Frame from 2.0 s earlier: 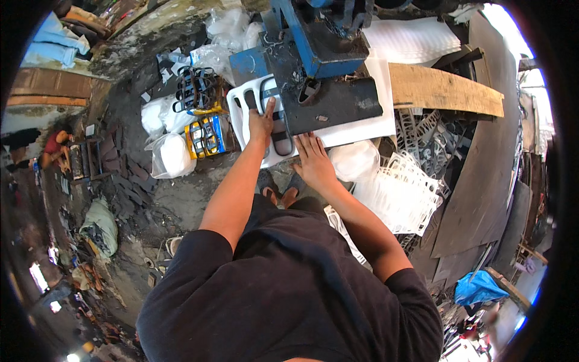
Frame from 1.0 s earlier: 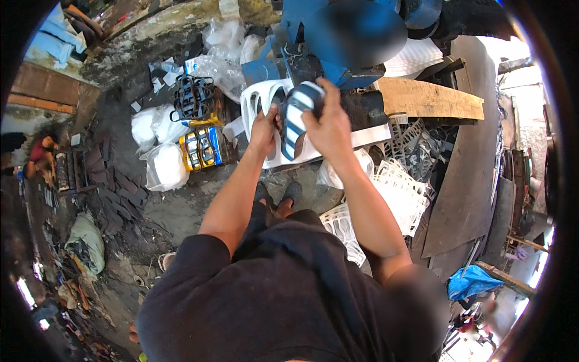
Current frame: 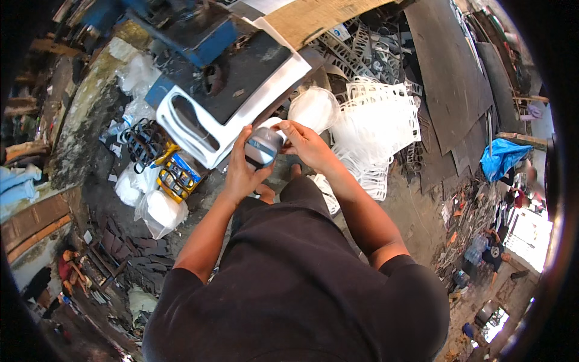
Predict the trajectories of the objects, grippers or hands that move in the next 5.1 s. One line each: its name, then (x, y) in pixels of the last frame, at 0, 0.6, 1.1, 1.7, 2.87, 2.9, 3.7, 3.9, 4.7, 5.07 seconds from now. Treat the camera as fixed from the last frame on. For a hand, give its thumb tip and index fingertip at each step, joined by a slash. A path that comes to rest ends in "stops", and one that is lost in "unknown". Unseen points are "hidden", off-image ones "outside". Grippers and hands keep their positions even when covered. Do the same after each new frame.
blue steel sole-shaped cutting die: (262, 148) (279, 155) (276, 148) (324, 88) (262, 131) (262, 132) (209, 142) (194, 122) (202, 119) (213, 109)
white foam sheet with sole-shaped cutouts: (213, 127) (213, 127) (213, 127) (213, 127) (234, 110) (235, 108) (226, 115) (228, 118) (234, 115) (240, 112)
white foam insole cutout: (274, 127) (308, 112) (309, 110) hidden hidden hidden hidden hidden hidden hidden
left hand: (271, 163)/(249, 129) (292, 164)/(268, 144) (292, 157)/(262, 140) (241, 123)/(226, 114) (176, 95)/(170, 90) (180, 102)/(177, 98) (200, 130)/(203, 127) (199, 133)/(202, 128) (199, 130)/(201, 128) (201, 116)/(204, 113)
right hand: (278, 135)/(277, 133) (322, 102)/(329, 96) (318, 101)/(326, 99) (342, 80)/(317, 85) (266, 153)/(268, 124) (266, 155)/(267, 125) (219, 170)/(225, 143) (202, 154)/(210, 142) (220, 143)/(231, 129) (260, 106)/(259, 109)

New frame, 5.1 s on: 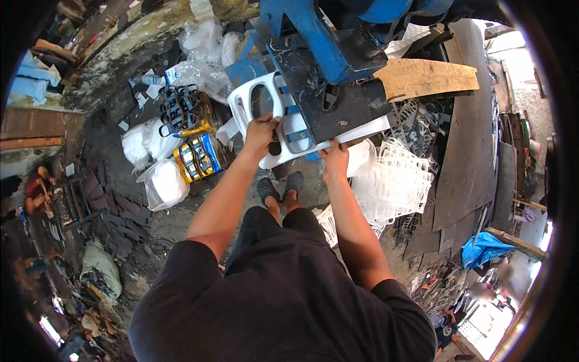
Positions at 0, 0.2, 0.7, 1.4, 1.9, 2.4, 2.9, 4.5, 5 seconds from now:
blue steel sole-shaped cutting die: (291, 116) (293, 114) (297, 110) (302, 105) hidden hidden hidden hidden hidden
white foam sheet with sole-shaped cutouts: (294, 127) (296, 114) (290, 121) (290, 119) (293, 117) (280, 119) (267, 114) (359, 168) (359, 168)
left hand: (279, 117)/(280, 115) (288, 106)/(288, 109) (279, 74)/(278, 69) (276, 77)/(281, 70) (280, 86)/(277, 81) (278, 71)/(291, 86) (275, 62)/(296, 71) unknown
right hand: (335, 137)/(329, 138) (345, 132)/(340, 133) (313, 146)/(317, 138) (302, 139)/(322, 135) (327, 144)/(330, 142) (331, 136)/(328, 135) (339, 128)/(336, 123) (524, 88)/(526, 75) (519, 106)/(519, 95)

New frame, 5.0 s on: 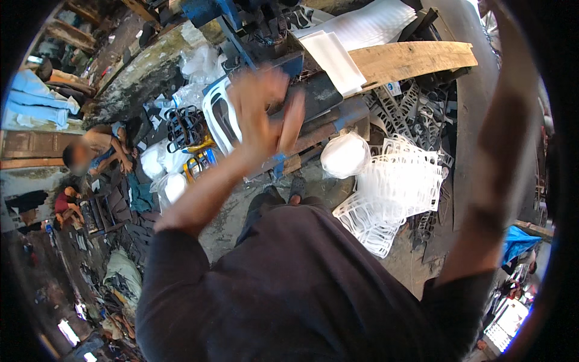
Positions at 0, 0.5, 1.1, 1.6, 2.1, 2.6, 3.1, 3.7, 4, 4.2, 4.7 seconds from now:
blue steel sole-shaped cutting die: hidden hidden (268, 123) (234, 129) (255, 125) (260, 127) (265, 118) (282, 138) (286, 169) (297, 179) (301, 187)
white foam sheet with sole-shaped cutouts: (226, 116) (250, 115) (266, 131) (262, 124) (237, 127) (238, 125) (254, 124) (262, 133) stops
white foam insole cutout: hidden hidden hidden hidden (255, 122) (261, 125) (266, 120) (291, 124) (299, 163) (322, 181) (346, 156)
left hand: (313, 97)/(297, 80) (271, 149)/(263, 142) (265, 122)/(262, 117) (221, 111)/(242, 115) (241, 106)/(251, 105) (251, 110)/(257, 108) (246, 108)/(250, 107) (285, 166)/(270, 123) (287, 184)/(288, 150) (300, 191)/(303, 159) (307, 199)/(300, 175)
right hand: (416, 16)/(426, 6) (299, 131)/(298, 132) (294, 142)/(294, 144) (281, 145)/(285, 157) (245, 98)/(254, 89) (255, 101)/(261, 92) (263, 88)/(269, 79) (287, 134)/(290, 119) (298, 166)/(307, 155) (345, 175)/(356, 165) (363, 155)/(369, 147)

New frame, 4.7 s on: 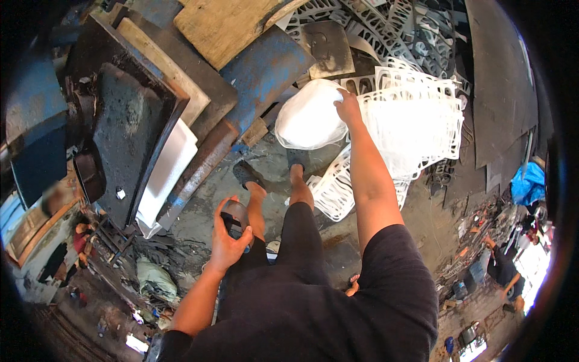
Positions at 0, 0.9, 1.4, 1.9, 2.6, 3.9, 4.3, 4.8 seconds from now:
blue steel sole-shaped cutting die: (234, 217) (340, 246) (126, 287) (119, 185) (120, 169) (150, 140) (152, 127) (151, 136)
white foam sheet with sole-shaped cutouts: (168, 170) (143, 154) (156, 146) (154, 157) (153, 154) (159, 156) (159, 147) (157, 153)
left hand: (249, 229)/(227, 199) (131, 165)/(134, 156) (142, 156)/(145, 155) (141, 166)/(144, 156) (136, 168)/(144, 154) (127, 124)/(122, 101) (125, 125)/(121, 97) (119, 126)/(114, 102)
right hand: (337, 101)/(343, 87) (341, 286)/(358, 181) (150, 309)/(122, 276) (140, 210)/(127, 186) (145, 200)/(133, 178) (176, 187)/(184, 173) (178, 168)/(195, 148) (176, 179)/(191, 159)

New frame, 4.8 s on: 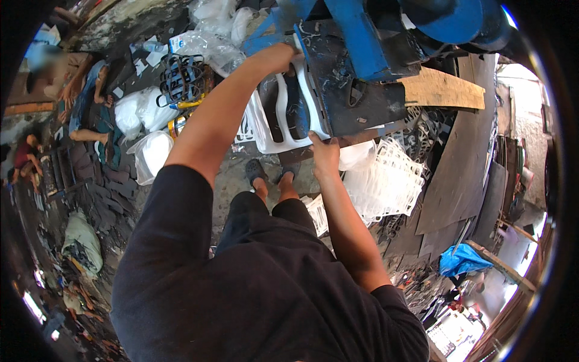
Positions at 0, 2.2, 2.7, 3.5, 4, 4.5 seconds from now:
blue steel sole-shaped cutting die: (317, 98) hidden hidden hidden hidden (297, 109)
white foam sheet with sole-shaped cutouts: (299, 109) (335, 80) (335, 80) (335, 80) (307, 117) (302, 122)
left hand: (291, 68)/(298, 52) (449, 167)/(450, 158) unknown
right hand: (312, 134)/(322, 130) (430, 166)/(450, 172) unknown

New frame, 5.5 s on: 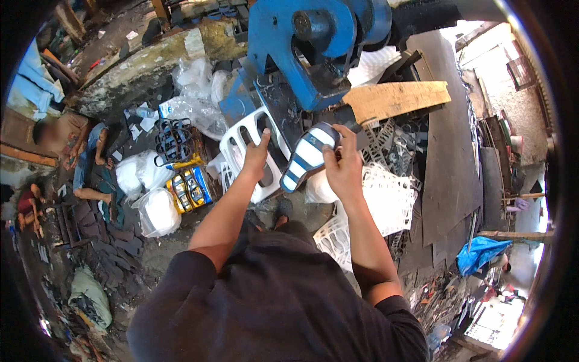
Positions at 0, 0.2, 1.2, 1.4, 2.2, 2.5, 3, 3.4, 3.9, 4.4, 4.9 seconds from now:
blue steel sole-shaped cutting die: (308, 157) (319, 179) (329, 196) (323, 201) (369, 163) (392, 161) (376, 179) (354, 176) (265, 146) (275, 145) (279, 146)
white foam sheet with sole-shaped cutouts: (262, 149) (269, 161) (269, 161) (269, 161) (269, 161) (262, 147) (270, 148) (269, 144) (267, 156) (267, 152) (271, 151)
white foam insole cutout: (308, 156) (321, 177) (337, 181) (333, 179) hidden hidden hidden hidden hidden hidden hidden
left hand: (270, 134)/(261, 143) (306, 181)/(277, 144) (330, 213)/(326, 177) (322, 219)/(314, 185) (343, 180)/(332, 156) (272, 145)/(271, 143) (283, 145)/(278, 143) (276, 147)/(275, 147) (260, 160)/(262, 160) (265, 158)/(266, 158) (266, 152)/(266, 152)
right hand: (330, 149)/(339, 129) (338, 169)/(348, 153) (349, 181)/(357, 177) (343, 175)/(351, 173) (392, 166)/(376, 161) (410, 166)/(395, 158) (396, 187)/(382, 179) (370, 195)/(360, 181) (267, 177)/(278, 156) (270, 174)/(279, 165) (294, 177)/(304, 174)

